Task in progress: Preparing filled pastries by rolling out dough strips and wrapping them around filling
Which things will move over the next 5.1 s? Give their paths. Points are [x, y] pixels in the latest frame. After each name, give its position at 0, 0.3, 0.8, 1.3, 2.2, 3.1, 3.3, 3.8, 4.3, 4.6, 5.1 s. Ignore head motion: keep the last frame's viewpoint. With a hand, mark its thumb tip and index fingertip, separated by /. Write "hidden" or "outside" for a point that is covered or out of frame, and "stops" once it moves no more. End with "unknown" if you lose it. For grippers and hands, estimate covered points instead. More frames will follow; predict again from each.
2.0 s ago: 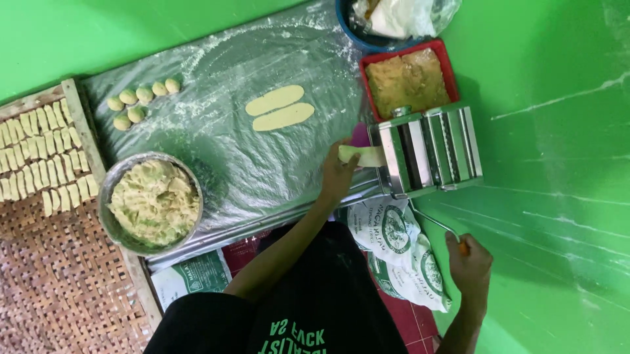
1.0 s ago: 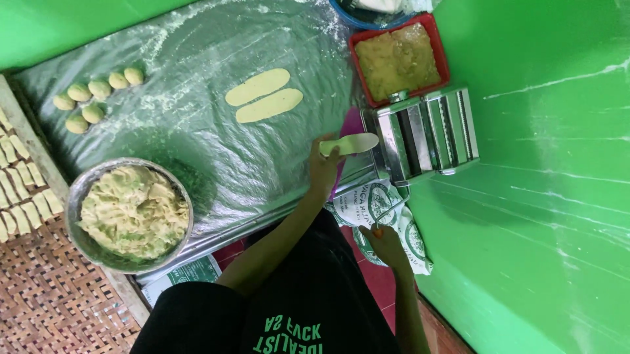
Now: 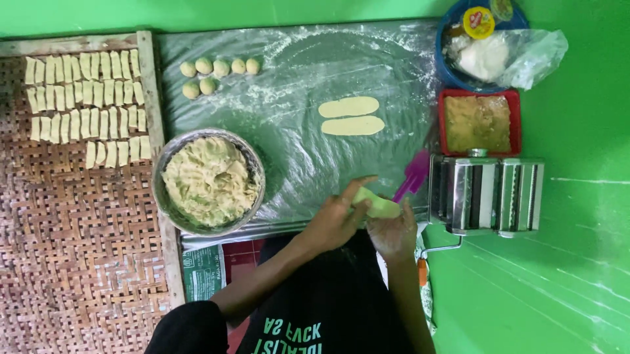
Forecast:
flat dough strip: [377, 205] [348, 173] [350, 146] [363, 142] [355, 143] stops
small piece of dough: [208, 86] [208, 86] [208, 86] [208, 86] [208, 86] [208, 86] [195, 68] [269, 164] [333, 189] [344, 199] [382, 234]
left hand: [369, 203]/[375, 177] [328, 171]/[326, 149] [328, 147]/[328, 144] [342, 143]/[339, 139] [306, 179]/[305, 170] [223, 188]/[223, 182] [223, 188]/[224, 181] [263, 165]/[267, 166] [335, 192]/[335, 189] [359, 205]/[356, 210] [402, 236]/[393, 242]
right hand: [408, 202]/[390, 197] [367, 174]/[363, 169] [370, 141]/[369, 139] [384, 137]/[385, 136] [364, 159]/[364, 152] [190, 78]/[189, 56] [187, 79]/[187, 61] [258, 172]/[263, 162] [326, 192]/[318, 178] [330, 208]/[331, 185] [374, 243]/[379, 224]

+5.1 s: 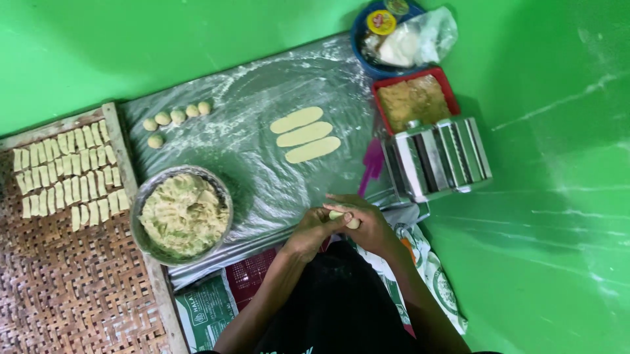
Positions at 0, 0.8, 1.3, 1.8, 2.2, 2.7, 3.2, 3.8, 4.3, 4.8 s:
small piece of dough: [345, 219] [416, 239] [400, 207] [403, 207] [415, 215] [418, 220] [419, 221] [433, 232] [429, 222] [421, 203]
left hand: [352, 212]/[351, 220] [436, 242]/[427, 242] [416, 207]/[409, 198] [419, 210]/[408, 200] [420, 215]/[407, 200] [420, 224]/[411, 214] [425, 223]/[414, 217] [439, 234]/[433, 232] [426, 220]/[417, 223] [426, 206]/[419, 205]
right hand: [331, 225]/[330, 206] [420, 239]/[405, 229] [420, 230]/[417, 203] [417, 221]/[420, 206] [425, 231]/[425, 208] [426, 235]/[425, 215] [424, 234]/[424, 213] [436, 235]/[431, 226] [430, 231]/[430, 217] [428, 210]/[425, 198]

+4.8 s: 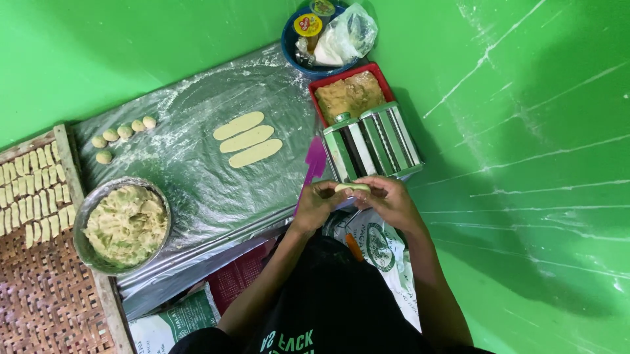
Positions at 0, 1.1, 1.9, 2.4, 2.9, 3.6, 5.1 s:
small piece of dough: [352, 188] [355, 149] [347, 144] [346, 146] [353, 148] [353, 148] [337, 153]
pasta machine crank with orange handle: [354, 247] [354, 247] [340, 247] [404, 231] [415, 225] [367, 235] [353, 242]
left hand: [354, 190]/[350, 190] [349, 168]/[353, 138] [350, 154]/[348, 136] [348, 154]/[346, 138] [320, 153]/[330, 162] [334, 163]/[345, 160] [332, 164]/[341, 163]
right hand: [356, 194]/[356, 183] [347, 153]/[361, 159] [326, 251]/[335, 258] [387, 233]/[398, 244] [400, 221]/[407, 231] [359, 231]/[365, 245] [345, 239]/[350, 252]

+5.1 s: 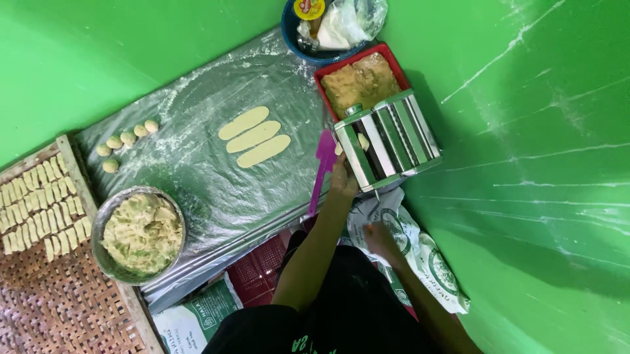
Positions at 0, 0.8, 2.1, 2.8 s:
small piece of dough: [352, 145] [334, 147] [337, 192] [354, 201]
pasta machine crank with orange handle: [371, 231] [430, 227] [364, 237] hidden
left hand: [345, 151]/[354, 149] [330, 150]/[337, 148] [325, 173]/[326, 169] [349, 194]/[347, 182]
right hand: [363, 228]/[368, 240] [416, 224]/[423, 240] [370, 232]/[379, 226] [383, 200]/[375, 193]

